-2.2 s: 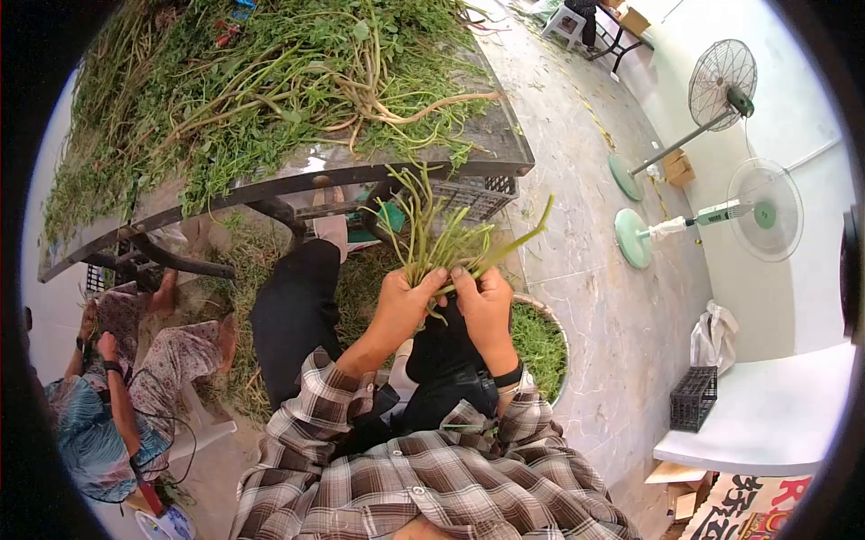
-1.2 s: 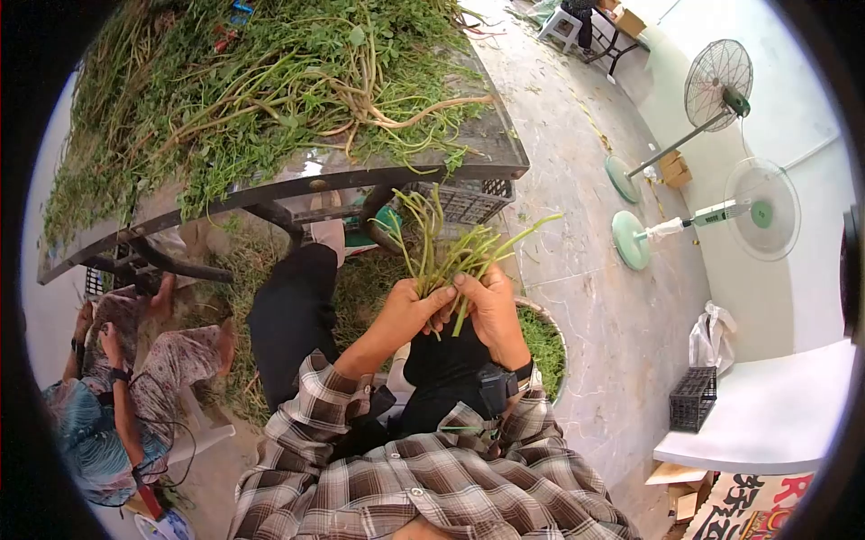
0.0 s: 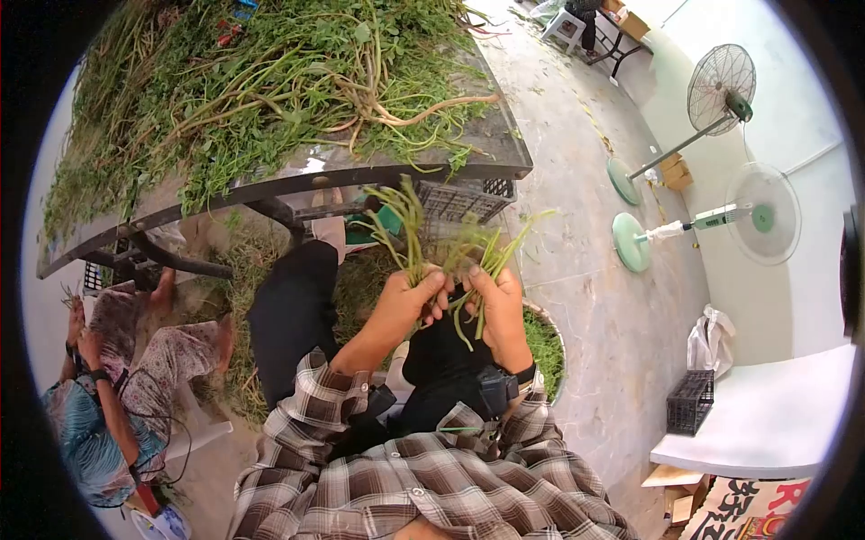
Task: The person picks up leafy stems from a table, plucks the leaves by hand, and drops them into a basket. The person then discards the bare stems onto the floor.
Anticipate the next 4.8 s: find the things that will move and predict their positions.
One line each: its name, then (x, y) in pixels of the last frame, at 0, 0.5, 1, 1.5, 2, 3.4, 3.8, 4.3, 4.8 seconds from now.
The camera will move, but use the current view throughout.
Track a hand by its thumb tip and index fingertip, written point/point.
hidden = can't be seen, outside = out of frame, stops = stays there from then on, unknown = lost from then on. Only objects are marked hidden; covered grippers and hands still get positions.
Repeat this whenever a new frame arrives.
bunch of bare green stems: (453, 263) (464, 260) (514, 269) (475, 264) (466, 280) (561, 300) (554, 292) (521, 285) (686, 284)
left hand: (441, 273)/(447, 288) (455, 290)/(452, 312) (402, 248)/(416, 271) (452, 284)/(448, 308) (457, 312)/(440, 329) (405, 254)/(413, 267) (489, 340)/(499, 330) (447, 277)/(450, 286) (431, 274)/(427, 270)
right hand: (476, 264)/(470, 256) (458, 278)/(454, 278) (504, 266)/(499, 263) (467, 280)/(462, 276) (456, 302)/(449, 295) (556, 289)/(549, 284) (566, 278)/(556, 278) (506, 288)/(505, 284) (692, 277)/(680, 266)

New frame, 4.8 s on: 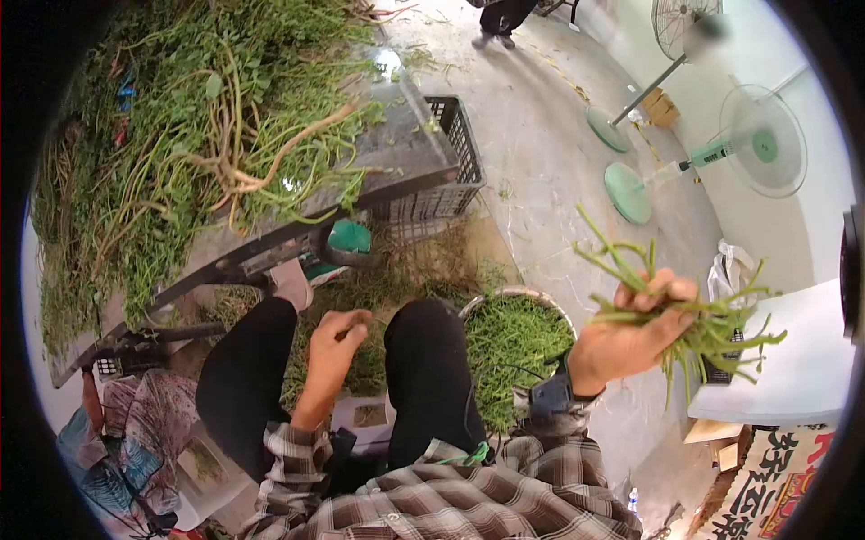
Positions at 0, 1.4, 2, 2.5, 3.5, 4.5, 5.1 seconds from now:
large branching plant with tan root: (227, 162) (227, 162) (218, 118) (231, 99) outside (180, 161) (164, 179)
left hand: (362, 327)/(362, 318) (190, 216)/(196, 195) (230, 200)/(232, 165) (245, 186)/(242, 155) (261, 188)/(259, 172) (185, 190)/(208, 182) (164, 197)/(175, 208)
right hand: (692, 306)/(673, 288) (217, 138)/(244, 138) (221, 103)/(247, 92) (238, 84)/(257, 87) unknown

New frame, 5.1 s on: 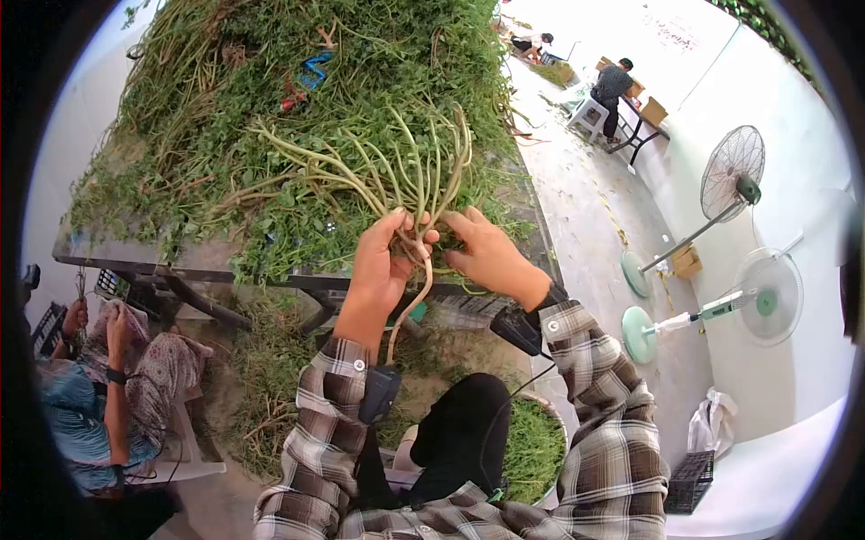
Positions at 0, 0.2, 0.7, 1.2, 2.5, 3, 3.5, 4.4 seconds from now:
large branching plant with tan root: (399, 196) (390, 194) (383, 202) (381, 200) (394, 227) stops
single slender green stem: (476, 277) (463, 254) (465, 250) (466, 227) (547, 272) (504, 270) (498, 263) (480, 274)
left hand: (395, 210)/(404, 226) (378, 205)/(389, 224) (403, 219)/(410, 213) (390, 212)/(402, 203) (468, 274)/(472, 287) (496, 295)/(502, 300) (489, 290)/(494, 292) (485, 292)/(492, 293)
right hand: (454, 246)/(446, 220) (480, 194)/(482, 188) (499, 187)/(497, 162) (444, 231)/(433, 252) (532, 272)/(522, 290) (492, 315)/(483, 320) (512, 350)/(501, 361) (495, 338)/(492, 331)

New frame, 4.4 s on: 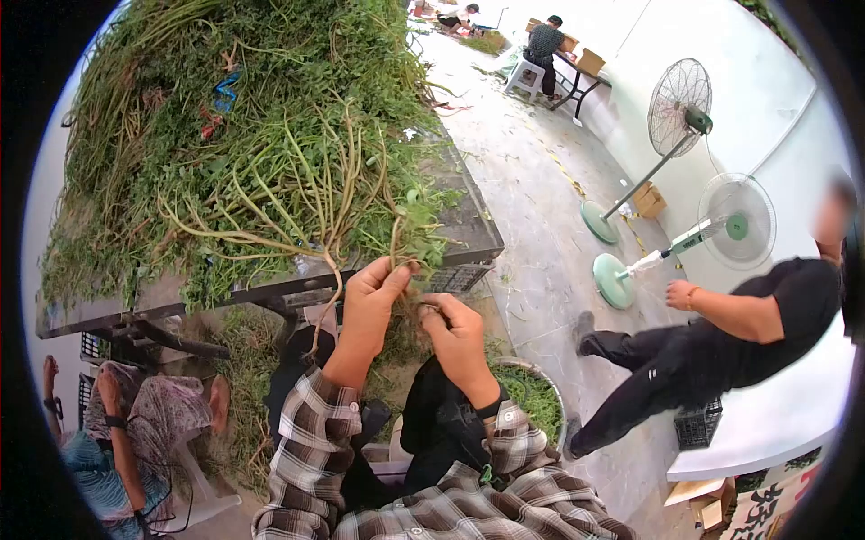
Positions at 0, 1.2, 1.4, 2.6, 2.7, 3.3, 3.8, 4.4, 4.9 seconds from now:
single slender green stem: (397, 250) (426, 256) (404, 251) (440, 262) (439, 263) (458, 301) (433, 292) (462, 304) (454, 323)
small tuft of green leaves: hidden hidden (491, 244) (468, 225) (466, 224) (579, 236) hidden hidden hidden
left hand: (405, 266)/(415, 266) (414, 280)/(424, 304) (393, 270)/(407, 296) (433, 285)/(430, 309) (433, 284)/(429, 307) (444, 315)/(439, 341) (428, 295)/(448, 305) (447, 320)/(458, 341) (462, 326)/(470, 327)
right hand: (427, 311)/(423, 304) (466, 253)/(459, 264) (488, 246)/(476, 253) (448, 237)/(445, 250) (447, 233)/(445, 247) (571, 238)/(566, 246) (550, 385)/(549, 377) (478, 302)/(476, 298) (488, 385)/(480, 366)

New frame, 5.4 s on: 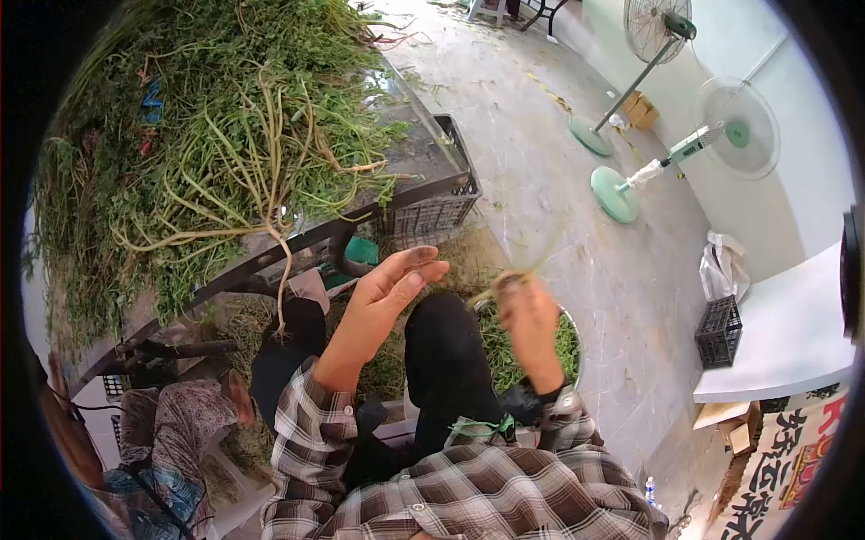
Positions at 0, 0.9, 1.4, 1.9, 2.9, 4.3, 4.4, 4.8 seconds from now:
long leafy reddish stem: hidden (344, 164) (318, 106) outside outside (247, 119) stops
left hand: (418, 271)/(433, 251) (311, 232)/(309, 214) (279, 202)/(271, 174) (274, 185)/(262, 163) (254, 174)/(269, 162) (281, 189)/(289, 181) (281, 189)/(289, 180) (288, 193)/(296, 189)
right hand: (510, 285)/(500, 286) (392, 155)/(388, 156) (347, 122)/(357, 122) outside outside (310, 192)/(311, 186) (300, 179)/(303, 166) (277, 157)/(280, 147)

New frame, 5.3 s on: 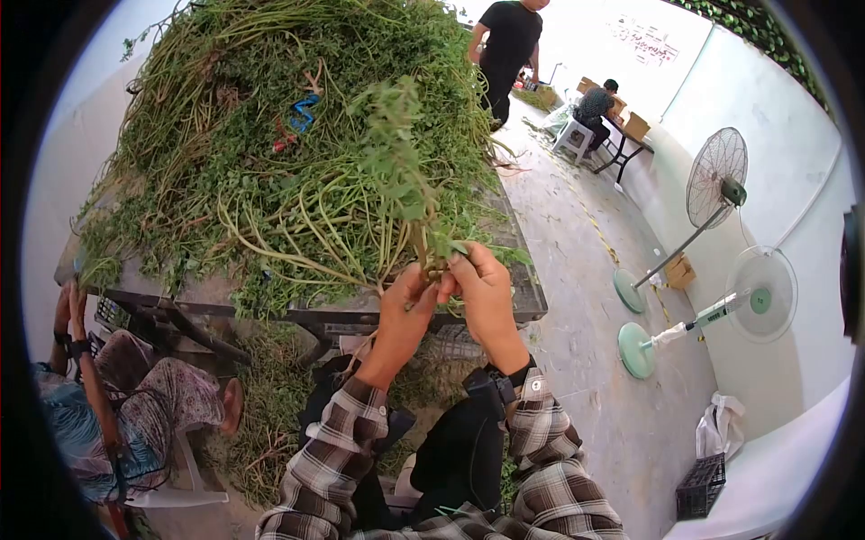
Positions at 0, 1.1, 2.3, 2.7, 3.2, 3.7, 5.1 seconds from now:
long leafy reddish stem: (422, 213) (443, 242) (437, 238) (426, 227) (434, 252) (435, 252) (465, 269)
small leafy sprig: hidden hidden (464, 228) (548, 216) hidden hidden hidden
left hand: (440, 282)/(446, 275) (448, 305)/(446, 302) (438, 272)/(449, 285) (429, 282)/(438, 295) (429, 280)/(436, 309) (435, 284)/(445, 277) (445, 301)/(446, 300)
right hand: (455, 256)/(447, 249) (469, 241)/(469, 238) (448, 250)/(443, 257) (538, 232)/(539, 236) (560, 454)/(560, 451) (573, 463)/(571, 459) (481, 314)/(473, 317)

